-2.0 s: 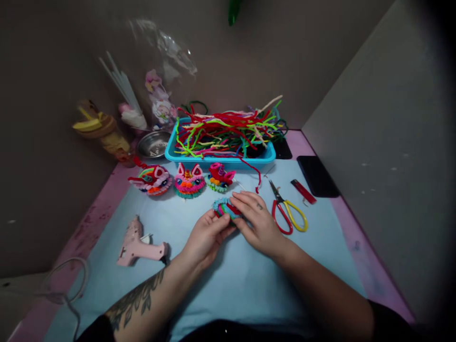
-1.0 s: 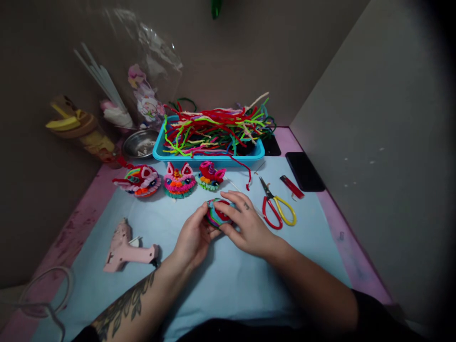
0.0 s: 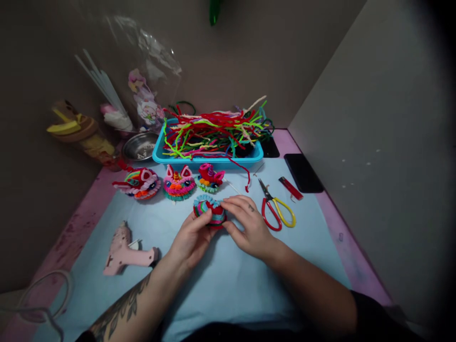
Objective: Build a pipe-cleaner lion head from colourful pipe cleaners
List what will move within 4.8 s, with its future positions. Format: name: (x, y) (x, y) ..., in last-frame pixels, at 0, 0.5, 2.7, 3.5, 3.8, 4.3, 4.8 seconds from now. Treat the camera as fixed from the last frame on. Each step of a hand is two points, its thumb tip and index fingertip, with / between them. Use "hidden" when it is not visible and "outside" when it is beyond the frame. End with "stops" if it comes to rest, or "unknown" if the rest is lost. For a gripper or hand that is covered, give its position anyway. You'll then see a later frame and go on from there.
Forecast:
round blue and red pipe-cleaner lion head base: (210, 210) (215, 206) (58, 234) outside (92, 208) (182, 203) (196, 199)
pink hot glue gun: (124, 254) (124, 254) (124, 254) (155, 225) (192, 213) (228, 213) (234, 228)
left hand: (211, 209)/(212, 204) (217, 213)/(215, 205) (49, 252)/(28, 255) outside (84, 219)/(87, 213) (179, 214)/(181, 208) (188, 211)/(187, 207)

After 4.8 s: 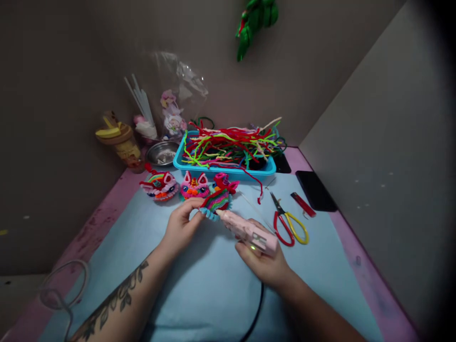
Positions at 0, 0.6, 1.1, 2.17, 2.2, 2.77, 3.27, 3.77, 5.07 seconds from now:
round blue and red pipe-cleaner lion head base: (215, 202) (217, 208) (217, 208) (209, 203) (207, 202) (22, 182) (178, 179) (219, 197) (216, 200)
pink hot glue gun: (249, 234) (249, 242) (249, 241) (253, 250) (257, 252) (151, 239) (113, 235) stops
left hand: (207, 212)/(206, 209) (207, 219)/(208, 213) (206, 217)/(208, 215) (197, 214)/(205, 212) (196, 213)/(204, 211) (29, 206)/(20, 195) (172, 198)/(170, 190) (212, 213)/(210, 207) (216, 218)/(209, 200)
right hand: (238, 245)/(236, 238) (238, 251)/(241, 253) (238, 251)/(241, 251) (243, 248)/(236, 233) (243, 249)/(239, 231) (161, 262)/(152, 243) (176, 246)/(170, 245) (230, 218)/(229, 219) (221, 208)/(229, 207)

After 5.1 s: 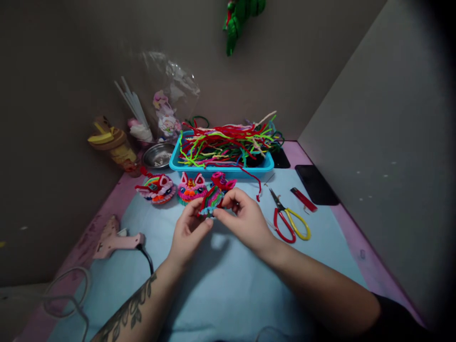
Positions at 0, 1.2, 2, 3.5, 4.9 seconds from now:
round blue and red pipe-cleaner lion head base: (212, 201) (211, 199) (209, 199) (210, 207) (202, 204)
left hand: (212, 220)/(204, 202) (205, 208)/(202, 198) (195, 200)/(198, 192) (197, 204)/(202, 196) (202, 207)/(199, 194)
right hand: (216, 210)/(224, 208) (215, 214)/(214, 213) (233, 194)/(228, 189) (216, 221)/(212, 194) (217, 221)/(212, 196)

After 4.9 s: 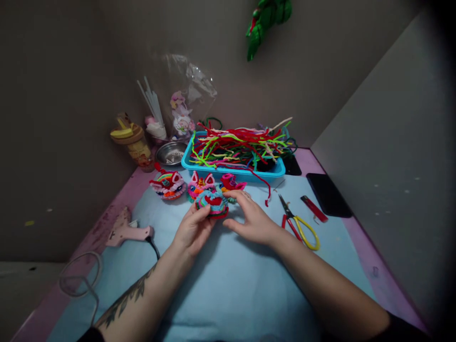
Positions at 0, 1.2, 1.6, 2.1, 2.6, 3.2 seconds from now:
round blue and red pipe-cleaner lion head base: (212, 202) (218, 201) stops
right hand: (226, 220)/(222, 196) (233, 210)/(222, 196) (232, 208)/(223, 197) (229, 213)/(223, 194) (231, 211)/(225, 195) (235, 210)/(226, 197)

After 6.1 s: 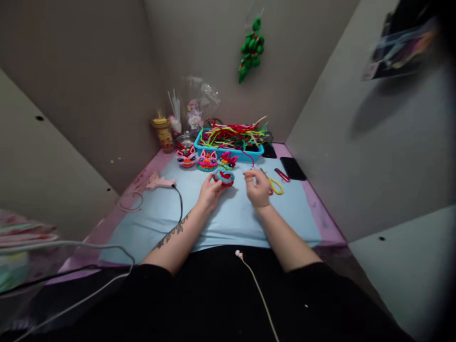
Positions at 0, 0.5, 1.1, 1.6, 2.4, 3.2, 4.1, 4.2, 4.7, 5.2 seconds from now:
round blue and red pipe-cleaner lion head base: (224, 178) (222, 179) (223, 179) (222, 181) (232, 180) (229, 184) stops
left hand: (224, 183)/(218, 175) (226, 185)/(222, 178) (224, 183)/(221, 178) (221, 181)/(220, 177) (233, 189)/(228, 185) (220, 186)/(225, 177) stops

